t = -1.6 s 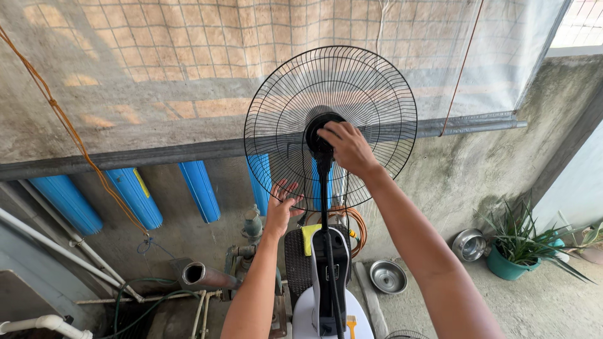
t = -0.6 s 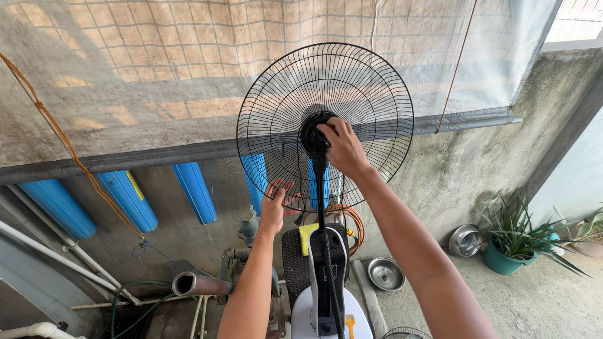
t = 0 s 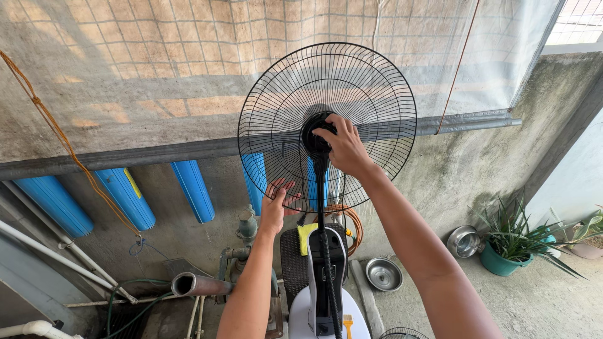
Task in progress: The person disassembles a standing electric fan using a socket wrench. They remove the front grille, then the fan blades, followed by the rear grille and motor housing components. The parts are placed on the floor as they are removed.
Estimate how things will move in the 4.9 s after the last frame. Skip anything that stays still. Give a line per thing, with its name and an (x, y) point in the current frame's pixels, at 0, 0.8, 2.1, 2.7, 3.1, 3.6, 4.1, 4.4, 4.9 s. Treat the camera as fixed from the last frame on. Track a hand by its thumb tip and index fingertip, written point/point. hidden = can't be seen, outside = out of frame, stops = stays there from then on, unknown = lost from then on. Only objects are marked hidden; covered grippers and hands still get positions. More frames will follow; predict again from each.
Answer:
right hand: (333, 150)/(317, 127) (322, 154)/(324, 126) (336, 149)/(329, 118) (334, 153)/(323, 127) (324, 153)/(325, 125) (321, 153)/(324, 127) (325, 153)/(319, 129) (332, 152)/(325, 124) (330, 154)/(317, 133)

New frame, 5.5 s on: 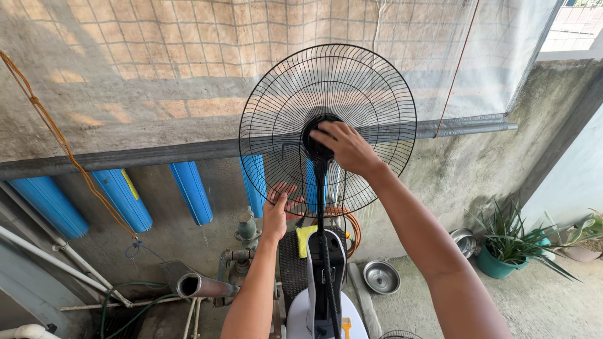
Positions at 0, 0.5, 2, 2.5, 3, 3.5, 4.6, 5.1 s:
black wire rear fan grille: (327, 130) (326, 130) (426, 218) (443, 274) (427, 338) outside outside outside
black plastic grille lock nut: (323, 139) (323, 138) (506, 247) (566, 319) outside outside hidden outside
left hand: (284, 191)/(285, 182) (284, 193)/(286, 184) (359, 263)/(363, 252) (411, 322)/(409, 313) outside outside outside outside
right hand: (334, 148)/(314, 133) (330, 155)/(315, 143) (486, 258)/(527, 234) (552, 334)/(577, 306) outside outside outside outside

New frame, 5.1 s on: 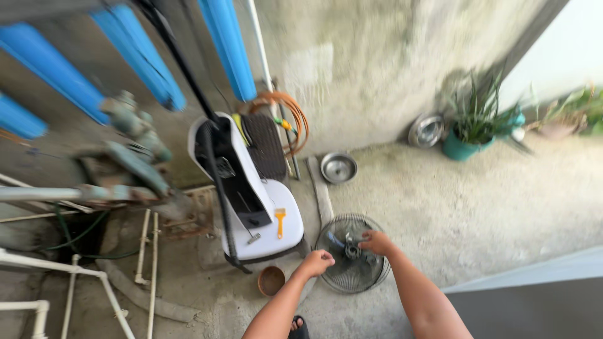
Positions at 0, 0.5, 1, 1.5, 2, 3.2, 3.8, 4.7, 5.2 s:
left hand: (338, 260)/(334, 258) (276, 196)/(276, 191) (151, 52)/(147, 42) outside (137, 3)/outside outside outside (208, 193)/(211, 195) (222, 241)/(221, 239)
right hand: (353, 246)/(359, 232) (309, 186)/(311, 175) (214, 61)/(215, 57) outside outside outside (188, 6)/outside (289, 195)/(290, 196) (257, 252)/(250, 242)

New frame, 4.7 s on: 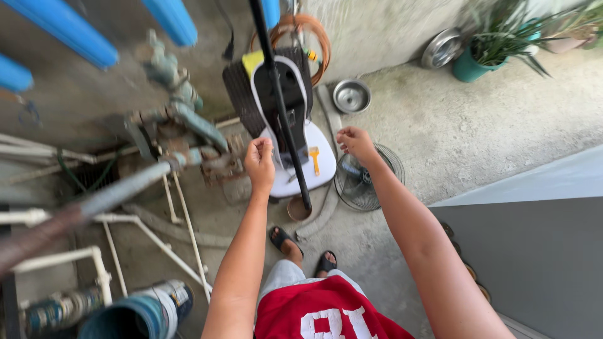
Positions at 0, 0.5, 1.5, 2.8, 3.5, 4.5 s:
metal T-shaped socket wrench: (294, 178) (295, 178) (371, 147) outside outside outside
left hand: (268, 141)/(269, 142) (271, 182)/(269, 181) (260, 125)/(257, 121) outside outside outside
right hand: (338, 135)/(337, 135) (299, 187)/(290, 179) (362, 140)/(368, 134) outside outside outside

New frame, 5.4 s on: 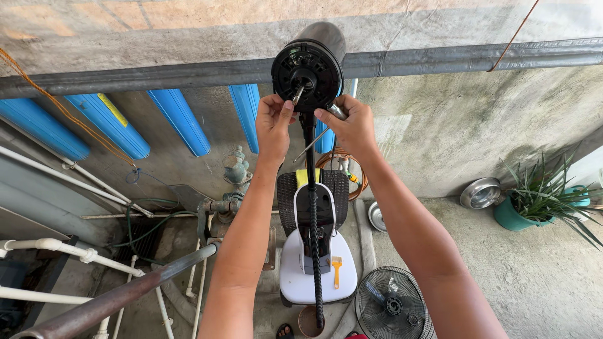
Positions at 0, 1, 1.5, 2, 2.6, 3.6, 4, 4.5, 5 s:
metal T-shaped socket wrench: (325, 130) (322, 130) (331, 122) (336, 118) (382, 112) (346, 98) (336, 100) (339, 116) (339, 121)
left hand: (289, 103)/(284, 102) (287, 97)/(283, 93) (300, 96)/(288, 88) (304, 97)/(286, 74) (305, 122)/(285, 100) (332, 103)/(264, 88) (329, 84)/(270, 40) (325, 94)/(266, 44) (323, 98)/(262, 47)
right hand: (319, 111)/(329, 112) (318, 112)/(324, 112) (329, 105)/(336, 102) (335, 102)/(339, 98) (383, 103)/(379, 106) (344, 51)/(313, 55) (333, 59)/(293, 67) (340, 74)/(311, 70) (336, 74)/(310, 74)

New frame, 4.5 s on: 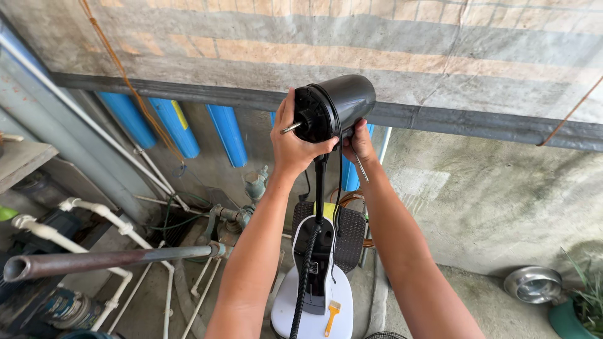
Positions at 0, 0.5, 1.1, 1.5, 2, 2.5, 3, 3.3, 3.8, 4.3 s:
metal T-shaped socket wrench: (359, 162) (359, 166) (363, 156) (363, 160) (358, 161) (362, 159) (386, 155) (400, 152) (386, 151) (389, 117)
left hand: (335, 139)/(289, 88) (332, 143)/(286, 90) (323, 145)/(276, 92) (322, 146)/(276, 94) (321, 137)/(266, 94) (329, 127)/(276, 89) (344, 171)/(338, 161) (361, 177)/(357, 182) (347, 167)/(338, 173) (346, 136)/(284, 86)
right hand: (366, 123)/(342, 115) (362, 122)/(340, 118) (346, 126)/(333, 108) (344, 129)/(334, 113) (336, 130)/(333, 116) (346, 124)/(355, 92) (382, 120)/(390, 122) (386, 133)/(410, 120) (365, 159)/(365, 156) (358, 121)/(365, 119)

